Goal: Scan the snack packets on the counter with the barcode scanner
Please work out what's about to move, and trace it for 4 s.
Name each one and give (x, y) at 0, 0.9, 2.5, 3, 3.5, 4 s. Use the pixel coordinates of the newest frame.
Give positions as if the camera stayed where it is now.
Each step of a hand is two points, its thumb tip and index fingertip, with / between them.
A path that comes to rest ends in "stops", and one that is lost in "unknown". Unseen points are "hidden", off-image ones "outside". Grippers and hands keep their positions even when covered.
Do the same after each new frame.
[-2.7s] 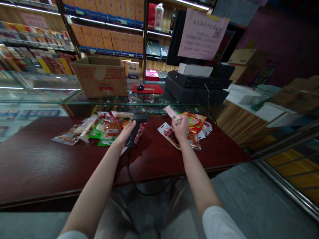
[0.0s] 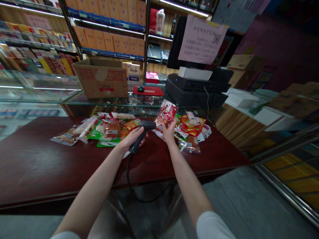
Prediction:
black barcode scanner: (142, 133) (125, 124) (144, 134) (138, 134) (132, 129) (126, 125)
red and clear snack packet: (166, 115) (156, 139) stops
orange snack packet: (132, 124) (140, 123) (167, 123) (167, 118) (174, 124) (174, 124)
orange snack packet: (126, 133) (126, 133) (126, 133) (126, 133) (126, 133) (146, 131)
left hand: (144, 127)/(146, 134) (123, 115)/(131, 122) (147, 128)/(150, 135) (142, 125)/(142, 131) unknown
right hand: (164, 123)/(173, 114) (144, 125)/(150, 123) (157, 120)/(155, 123) (176, 116)/(173, 116) (155, 128)/(157, 123) (145, 133)/(150, 123)

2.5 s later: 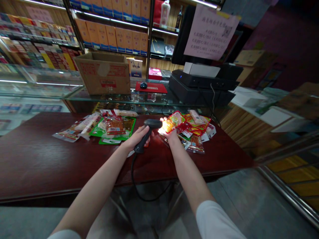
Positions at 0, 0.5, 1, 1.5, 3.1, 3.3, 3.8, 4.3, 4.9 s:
black barcode scanner: (147, 132) (140, 132) (134, 127) (128, 122) (98, 118) (102, 119) (112, 124) (125, 124) (126, 130)
orange snack packet: (172, 122) (171, 117) (179, 123) (179, 123) (179, 123) (179, 123) (179, 123) (179, 123) hidden
orange snack packet: (142, 136) (142, 136) (142, 136) (149, 129) (174, 122) (171, 124) stops
pink nougat bar: (126, 114) (126, 114) (126, 114) (126, 114) (126, 114) (126, 114) (130, 113) (158, 121) (157, 116)
left hand: (150, 126)/(152, 134) (145, 123)/(144, 129) unknown
right hand: (160, 118)/(158, 121) (180, 115)/(177, 114) (158, 126)/(160, 121) (148, 131)/(153, 121) (170, 119)/(173, 112) (143, 120)/(143, 110) (140, 124)/(144, 120) (160, 117)/(157, 121) (160, 123)/(162, 118)

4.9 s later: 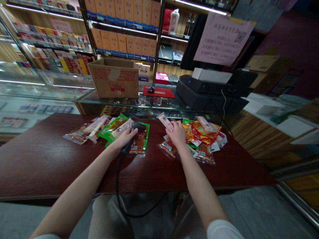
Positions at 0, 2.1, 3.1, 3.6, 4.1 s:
black barcode scanner: (133, 134) (131, 131) (113, 128) stops
pink nougat bar: (166, 123) (193, 129) stops
red and clear snack packet: (139, 142) (164, 123) (189, 129) (181, 131) (161, 128)
left hand: (140, 129)/(138, 131) (132, 124)/(137, 124) (117, 118)/(117, 120) stops
right hand: (167, 129)/(169, 124) (167, 123)/(171, 121) (201, 121)/(222, 113) (177, 127)/(178, 125) (141, 138)/(145, 134)

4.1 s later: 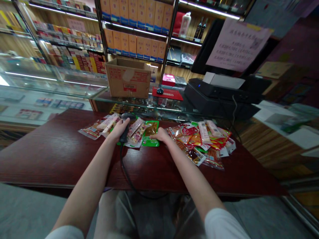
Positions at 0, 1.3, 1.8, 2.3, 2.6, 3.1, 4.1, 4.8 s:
black barcode scanner: (125, 127) (143, 130) (138, 128) (134, 126) (132, 125) (145, 133) (130, 129) (127, 124)
green snack packet: (151, 133) (167, 131) (195, 129) (188, 132) stops
pink nougat bar: (135, 127) (135, 127) (135, 127) (138, 130) (164, 130) (169, 127) (187, 126) (179, 128)
pink nougat bar: (139, 133) (139, 133) (139, 133) (139, 133) (139, 133) (139, 133) (139, 133) (149, 129)
left hand: (130, 119)/(130, 121) (145, 123)/(147, 129) unknown
right hand: (150, 138)/(153, 134) (165, 137)/(163, 129) (189, 128)/(201, 120) (139, 139)/(144, 133) (167, 134)/(165, 126) (173, 133)/(169, 124) (184, 130)/(186, 124) (151, 138)/(155, 136)

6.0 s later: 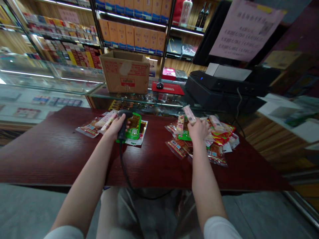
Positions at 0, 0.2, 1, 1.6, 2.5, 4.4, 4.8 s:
black barcode scanner: (128, 126) (129, 127) (126, 120) (131, 124) (131, 128) (131, 122) (140, 126)
green snack packet: (133, 127) (133, 127) (146, 133) (160, 124) (202, 120) stops
white and red snack packet: (141, 133) (141, 133) (141, 133) (141, 133) (141, 133) (155, 140) (162, 129)
right hand: (191, 123)/(194, 120) (191, 122)/(195, 116) (152, 137)/(157, 129) (160, 132)/(165, 123) (200, 123)/(213, 116) (163, 133)/(166, 123) (166, 123)/(170, 117)

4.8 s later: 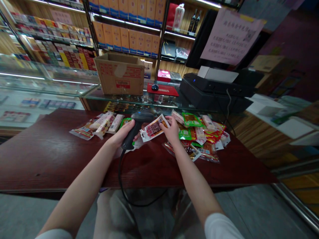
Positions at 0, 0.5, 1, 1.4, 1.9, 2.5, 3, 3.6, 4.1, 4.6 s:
black barcode scanner: (136, 127) (137, 128) (130, 123) (124, 120) (123, 121) (129, 123) (130, 123) (111, 122) (125, 126) (121, 121)
white and red snack packet: (155, 127) (156, 129) (184, 123) (163, 126) stops
green snack packet: (126, 125) (126, 125) (126, 125) (139, 133) (139, 134) (155, 121) (152, 122) (193, 111) (194, 119) (194, 119)
pink nougat bar: (116, 123) (116, 123) (116, 123) (116, 123) (116, 123) (116, 123) (116, 123) (116, 123) (132, 128) (144, 132)
right hand: (161, 124)/(165, 118) (162, 123)/(167, 115) (190, 119)/(195, 114) (139, 139)/(148, 127) (137, 139)/(149, 128) (155, 130)/(156, 124) (153, 132)/(154, 124) (185, 121)/(196, 112) (176, 120)/(177, 115) (138, 139)/(139, 135)

